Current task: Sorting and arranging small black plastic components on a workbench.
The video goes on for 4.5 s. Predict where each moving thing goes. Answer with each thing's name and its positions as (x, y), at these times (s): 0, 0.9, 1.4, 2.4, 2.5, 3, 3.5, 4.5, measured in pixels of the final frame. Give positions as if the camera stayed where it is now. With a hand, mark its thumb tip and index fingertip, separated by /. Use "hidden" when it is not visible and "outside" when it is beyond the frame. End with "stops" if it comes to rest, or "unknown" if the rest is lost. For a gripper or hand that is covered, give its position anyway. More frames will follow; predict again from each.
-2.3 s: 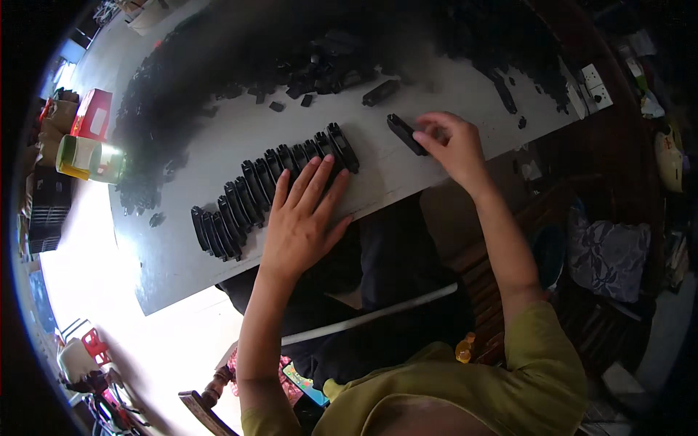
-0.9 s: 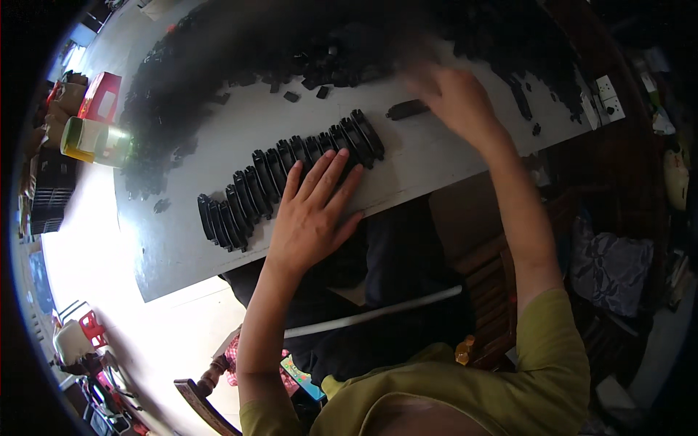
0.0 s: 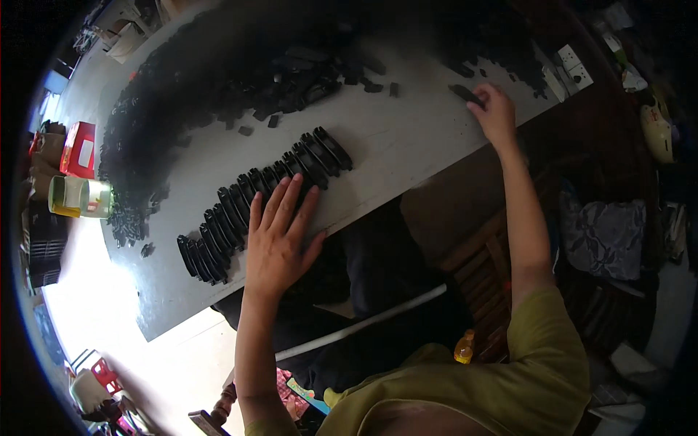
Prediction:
long black plastic shell: (469, 96) (339, 141) stops
long black plastic shell: hidden hidden (457, 68) (416, 99) (410, 105) (366, 122) (347, 128) (347, 128)
right hand: (470, 104)/(474, 93) (348, 138)/(347, 127) (461, 73)/(467, 66) (417, 101)/(416, 91) (405, 110)/(406, 97) (376, 147)/(370, 129) (310, 282)/(309, 278) (294, 343)/(298, 341)

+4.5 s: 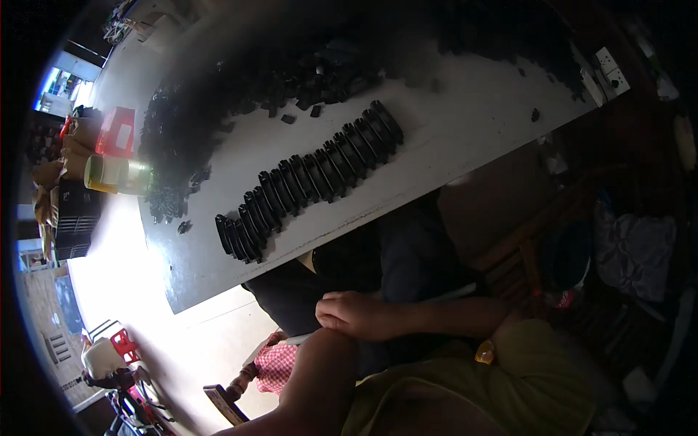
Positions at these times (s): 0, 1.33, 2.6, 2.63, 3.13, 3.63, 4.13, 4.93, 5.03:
small black plastic clip: (433, 85) (399, 99) (392, 100) (398, 103) (418, 101) (405, 101) (392, 109) hidden hidden
left hand: (247, 267)/(224, 228) (412, 174)/(401, 133) (412, 173)/(408, 138) (411, 173)/(407, 138) (409, 173)/(407, 137) (406, 172)/(406, 138) (406, 172)/(405, 139) (401, 173)/(401, 139) (398, 174)/(400, 140)
right hand: (320, 325)/(324, 325) (405, 104)/(409, 97) (403, 100)/(395, 92) (403, 100)/(394, 92) (420, 103)/(418, 90) (405, 100)/(403, 94) (397, 109)/(393, 105) (535, 86)/(542, 80) (522, 77)/(528, 74)

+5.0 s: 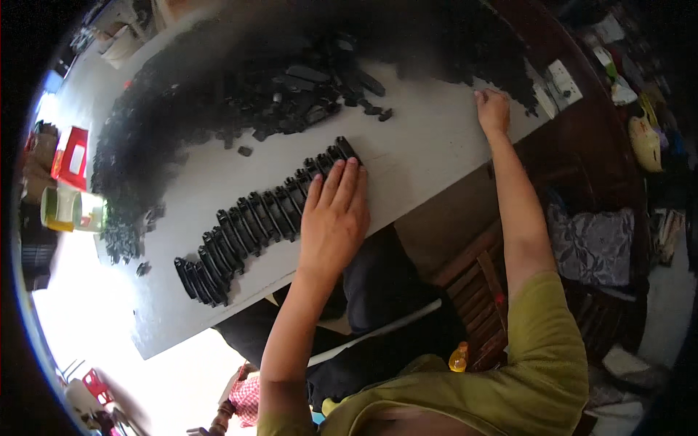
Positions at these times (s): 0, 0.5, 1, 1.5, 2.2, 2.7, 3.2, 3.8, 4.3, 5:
small black plastic clip: hidden (459, 94) (342, 144) (339, 145) hidden hidden hidden hidden hidden hidden
small black plastic clip: (373, 110) (373, 110) (373, 110) (373, 110) (369, 105) (340, 145) (328, 154) hidden hidden hidden
small black plastic clip: (244, 150) (244, 150) (244, 150) (244, 150) (244, 150) (244, 150) (244, 150) (251, 145) (310, 161) (311, 160)
left hand: (359, 202)/(361, 168) (355, 211)/(352, 172) (360, 208)/(354, 171) (357, 211)/(351, 176) (355, 209)/(349, 176) (355, 208)/(350, 176) (354, 210)/(349, 180) (334, 227)/(328, 197) (340, 219)/(331, 186) (343, 220)/(336, 183)
right hand: (477, 95)/(483, 92) (458, 93)/(461, 90) (348, 146)/(344, 141) (348, 153)/(348, 150) (370, 104)/(372, 97) (345, 148)/(341, 140) (340, 156)/(340, 150) (260, 144)/(266, 142) (331, 157)/(326, 153) (337, 159)/(329, 152)

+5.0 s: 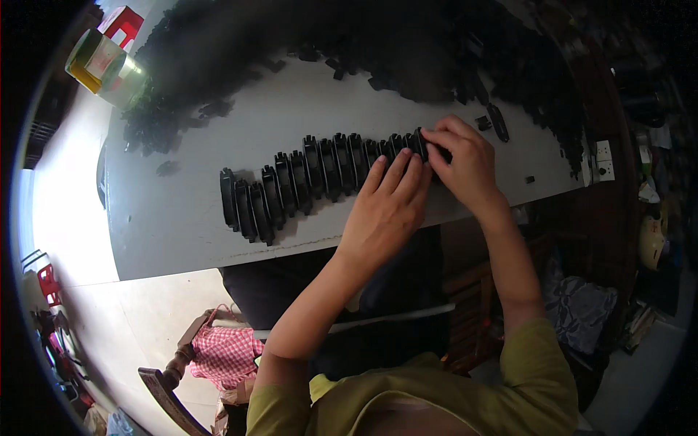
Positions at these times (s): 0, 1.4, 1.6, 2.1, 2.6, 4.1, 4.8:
left hand: (415, 199)/(426, 163) (411, 197)/(415, 163) (410, 197)/(414, 164) (407, 195)/(416, 168) (397, 200)/(403, 170) (389, 193)/(395, 161) (383, 199)/(385, 163)
right hand: (433, 142)/(428, 133) (418, 139)/(415, 131) (414, 142)/(414, 134) (413, 112)/(403, 105) (395, 88)/(397, 82) (406, 118)/(393, 112) (389, 132)/(385, 123)

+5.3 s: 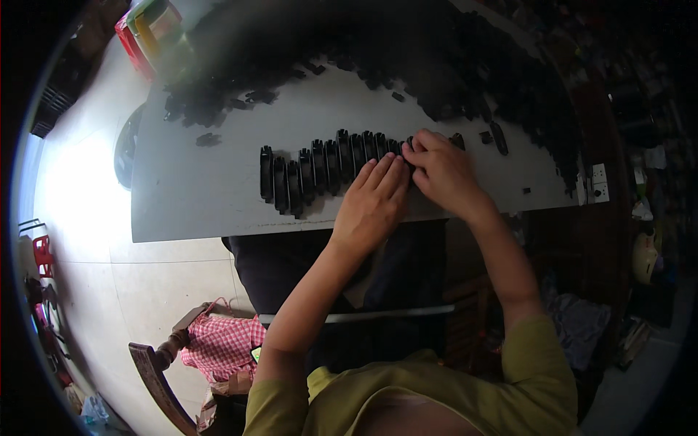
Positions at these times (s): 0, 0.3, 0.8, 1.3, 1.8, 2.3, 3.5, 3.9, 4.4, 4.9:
small black plastic clip: (398, 97) (399, 98) (393, 144) (393, 145) hidden hidden hidden hidden hidden hidden
small black plastic clip: hidden hidden hidden hidden hidden hidden (406, 94) (381, 133) (371, 135) hidden
left hand: (398, 195)/(404, 165) (397, 194)/(402, 166) (396, 195)/(396, 169) (395, 196)/(399, 176) (382, 190)/(386, 167) (381, 190)/(386, 166) (378, 191)/(385, 168) (374, 185)/(377, 162) stops
right hand: (413, 163)/(411, 160) (402, 108)/(398, 102) (401, 148)/(399, 141) (399, 157)/(402, 160) (418, 104)/(413, 97) (422, 100)/(419, 92) (408, 95)/(415, 96) (387, 133)/(383, 126) (379, 139)/(375, 130) (404, 106)/(393, 94)

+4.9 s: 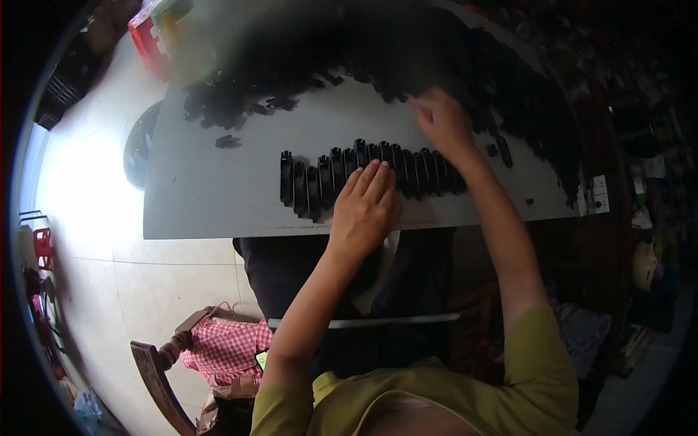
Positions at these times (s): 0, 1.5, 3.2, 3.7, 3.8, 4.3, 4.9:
left hand: (389, 192)/(391, 171) (386, 188)/(385, 170) (387, 190)/(386, 172) (388, 190)/(388, 174) (388, 190)/(386, 173) (385, 187)/(379, 156) (385, 188)/(369, 143)
right hand: (415, 117)/(405, 105) (381, 147)/(382, 141) (380, 155)/(378, 148) (382, 154)/(377, 143) (381, 153)/(376, 141) (378, 140)/(377, 135) (376, 156)/(373, 142)

